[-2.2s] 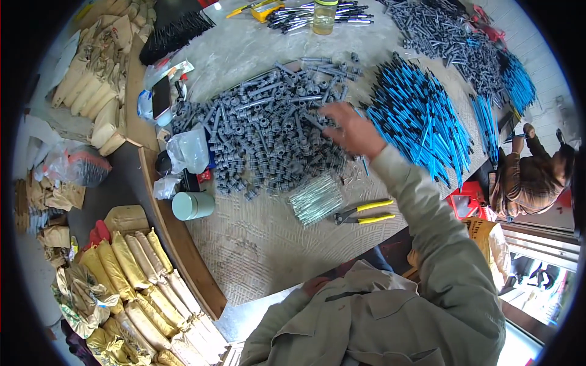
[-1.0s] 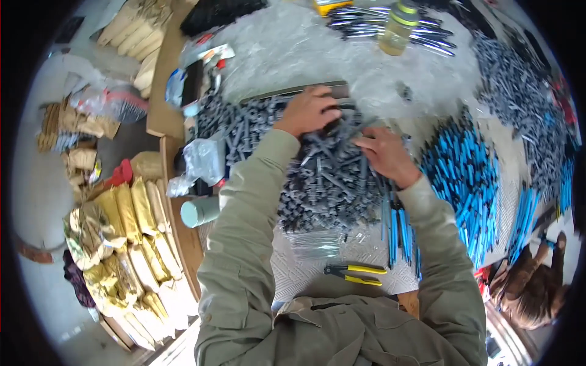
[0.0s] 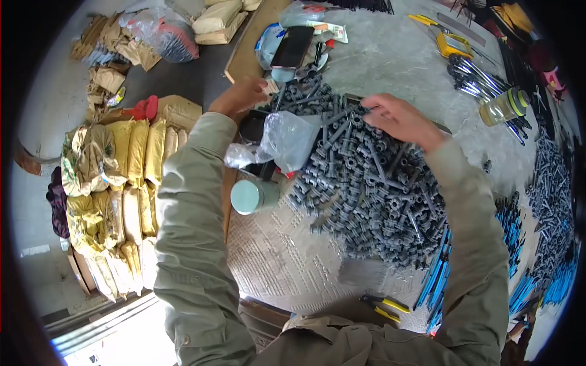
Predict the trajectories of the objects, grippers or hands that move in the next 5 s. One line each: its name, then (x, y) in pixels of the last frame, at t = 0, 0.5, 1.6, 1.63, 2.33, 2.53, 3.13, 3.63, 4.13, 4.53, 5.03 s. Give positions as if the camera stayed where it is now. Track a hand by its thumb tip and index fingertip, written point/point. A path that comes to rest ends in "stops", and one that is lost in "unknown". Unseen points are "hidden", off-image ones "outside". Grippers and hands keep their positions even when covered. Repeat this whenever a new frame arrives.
pile of gray plastic parts: (375, 183) (358, 173) (361, 176) (361, 176) (364, 179) (366, 182) (378, 181) (364, 180) (359, 178) (363, 179) (371, 182)
left hand: (271, 99)/(268, 90) (300, 107)/(286, 96) (315, 78)/(318, 89) (314, 77)/(318, 89) (310, 81)/(316, 86) (317, 82)/(326, 87) (374, 158)/(381, 155) (296, 107)/(298, 93) (318, 113)/(328, 103) (320, 107)/(329, 105) (332, 115)/(337, 119)
right hand: (372, 123)/(370, 105) (316, 84)/(334, 75) (320, 88)/(328, 91) (320, 89)/(328, 92) (317, 101)/(321, 94) (328, 111)/(329, 105) (370, 197)/(367, 180) (344, 87)/(341, 82) (335, 76)/(338, 74) (324, 97)/(328, 97) (344, 125)/(345, 111)

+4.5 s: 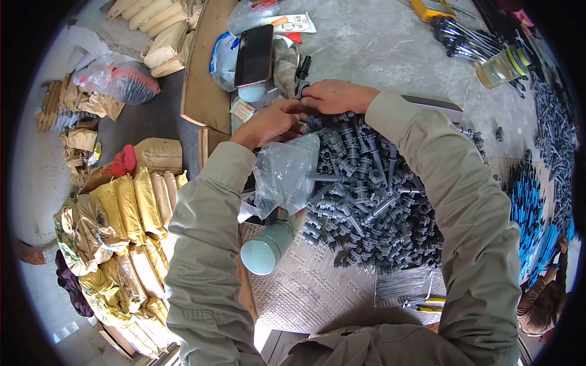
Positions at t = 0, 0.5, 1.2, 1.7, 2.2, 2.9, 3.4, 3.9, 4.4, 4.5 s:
gray work glove: (287, 70) (287, 70) (335, 85) (321, 75) (325, 72) (308, 94) (296, 95) stops
pile of gray plastic parts: (377, 192) (387, 194) (396, 195) (389, 194) (396, 203) (392, 201) (396, 195) (403, 202) (412, 214) (409, 209)
left hand: (304, 120)/(312, 113) (321, 128)/(328, 128) (311, 140)/(336, 108) (288, 113)/(293, 99) (311, 117)/(303, 104) (280, 124)/(276, 116) (294, 260)/(309, 224) (391, 138)/(370, 106) (397, 262)/(418, 231) (386, 284)/(411, 257)
right hand: (305, 106)/(309, 103) (340, 137)/(335, 117) (385, 188)/(365, 162) (335, 144)/(331, 129) (379, 129)/(372, 112) (412, 135)/(403, 117) (473, 126)/(465, 109) (416, 140)/(418, 121) (420, 236)/(414, 216) (421, 255)/(414, 236)

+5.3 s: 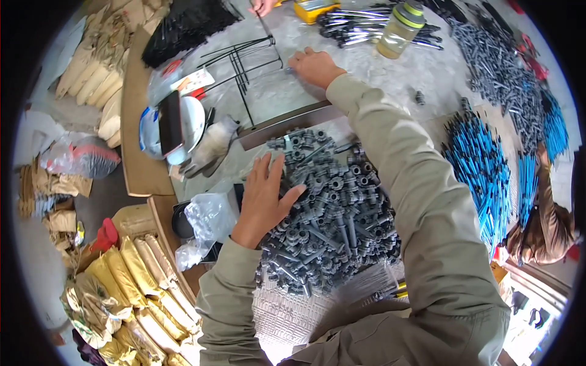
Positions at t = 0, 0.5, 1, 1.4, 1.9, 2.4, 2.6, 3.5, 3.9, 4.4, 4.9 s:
pile of gray plastic parts: (325, 210) (345, 208) (334, 214) (333, 228) (333, 223) (328, 216) (320, 225) (333, 214) stops
left hand: (295, 189)/(276, 158) (299, 155)/(282, 129) (322, 140)/(316, 128) (333, 192)/(332, 174) (327, 285)/(334, 268) (319, 304)/(267, 289) (321, 290)/(264, 279) (316, 312)/(290, 302) (337, 353)/(340, 345) (360, 325)/(352, 319) (353, 334)/(349, 337)
right hand: (300, 70)/(294, 66) (390, 89)/(398, 81) (328, 159)/(333, 136) (336, 212)/(335, 179) (358, 277)/(345, 256) (395, 160)/(394, 130) (331, 189)/(315, 156) (397, 325)/(397, 325) (401, 303)/(400, 300) (402, 300)/(400, 298) (397, 313)/(397, 311)

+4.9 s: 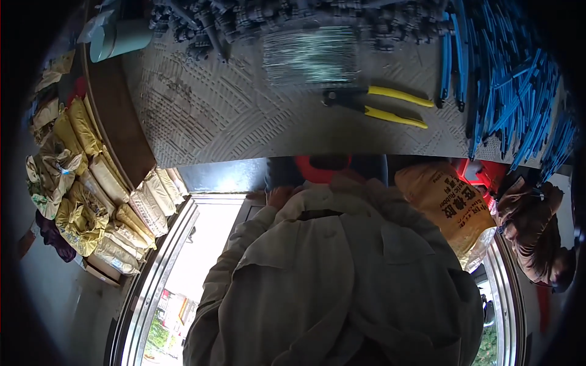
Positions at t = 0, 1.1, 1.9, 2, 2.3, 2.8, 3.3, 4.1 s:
mint green thermos body: (128, 37) (128, 37) (128, 37) (128, 37) (128, 37) (128, 37) (128, 37) (113, 38)
left hand: (301, 191)/(296, 194) (301, 182)/(299, 178) (292, 169)/(287, 168) (298, 170)/(293, 166) (317, 158)/(314, 154) (316, 147)/(315, 139) (147, 38)/(118, 51) (132, 12)/(99, 37)
right hand: (364, 195)/(364, 194) (328, 155)/(328, 151) (320, 132)/(318, 118) (329, 126)/(330, 111) (344, 138)/(345, 127) (364, 161)/(360, 152) (371, 118)/(374, 109) (363, 116)/(364, 107)

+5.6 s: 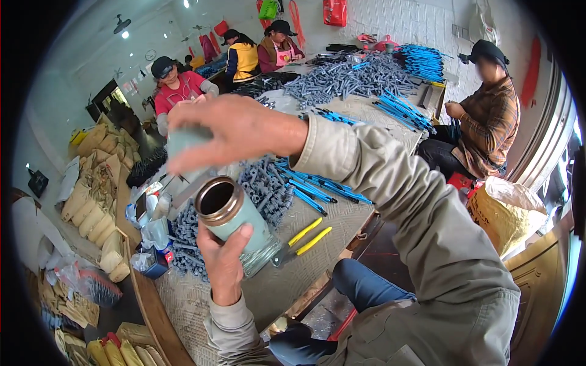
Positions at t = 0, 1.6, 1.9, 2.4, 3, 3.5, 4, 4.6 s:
mint green thermos body: (242, 229) (246, 288) (239, 290) (214, 284) (198, 278) (216, 281) (223, 279) (217, 273)
mint green thermos lid: (190, 148) (360, 183) (382, 184) (391, 189) (380, 202) (387, 202) (384, 206) (393, 207)
left hand: (247, 229)/(221, 199) (231, 273)/(216, 247) (223, 278)/(205, 257) (187, 292)/(189, 278) (161, 293)/(170, 278) (203, 250)/(180, 250) (213, 264)/(187, 262) (204, 280)/(194, 264)
right hand: (187, 172)/(185, 136) (394, 279)/(349, 127) (405, 278)/(379, 129) (414, 255)/(394, 131) (396, 270)/(380, 140) (397, 261)/(392, 126) (392, 263)/(395, 132) (389, 264)/(410, 135)

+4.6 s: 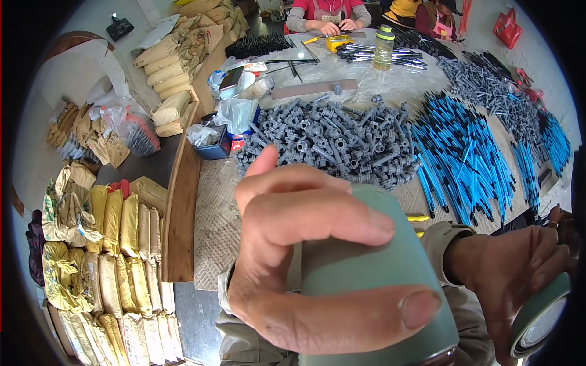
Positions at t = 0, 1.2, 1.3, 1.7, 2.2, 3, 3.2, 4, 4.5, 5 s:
mint green thermos body: (371, 274) (380, 269) (391, 270) (389, 275) (396, 279) (389, 267) (388, 263) (401, 270) (366, 190) hidden
mint green thermos lid: (542, 317) (539, 321) (540, 317) (539, 327) hidden hidden (534, 336) (537, 272) (521, 140) (420, 195)
left hand: (410, 333)/(411, 296) (414, 217)/(423, 173) (398, 246)/(411, 208) (374, 279)/(396, 243) (392, 286)/(403, 255) (343, 343)/(353, 316) (362, 336)/(365, 320) (398, 250)/(391, 183) (389, 237)/(360, 156) (363, 226)/(332, 151)

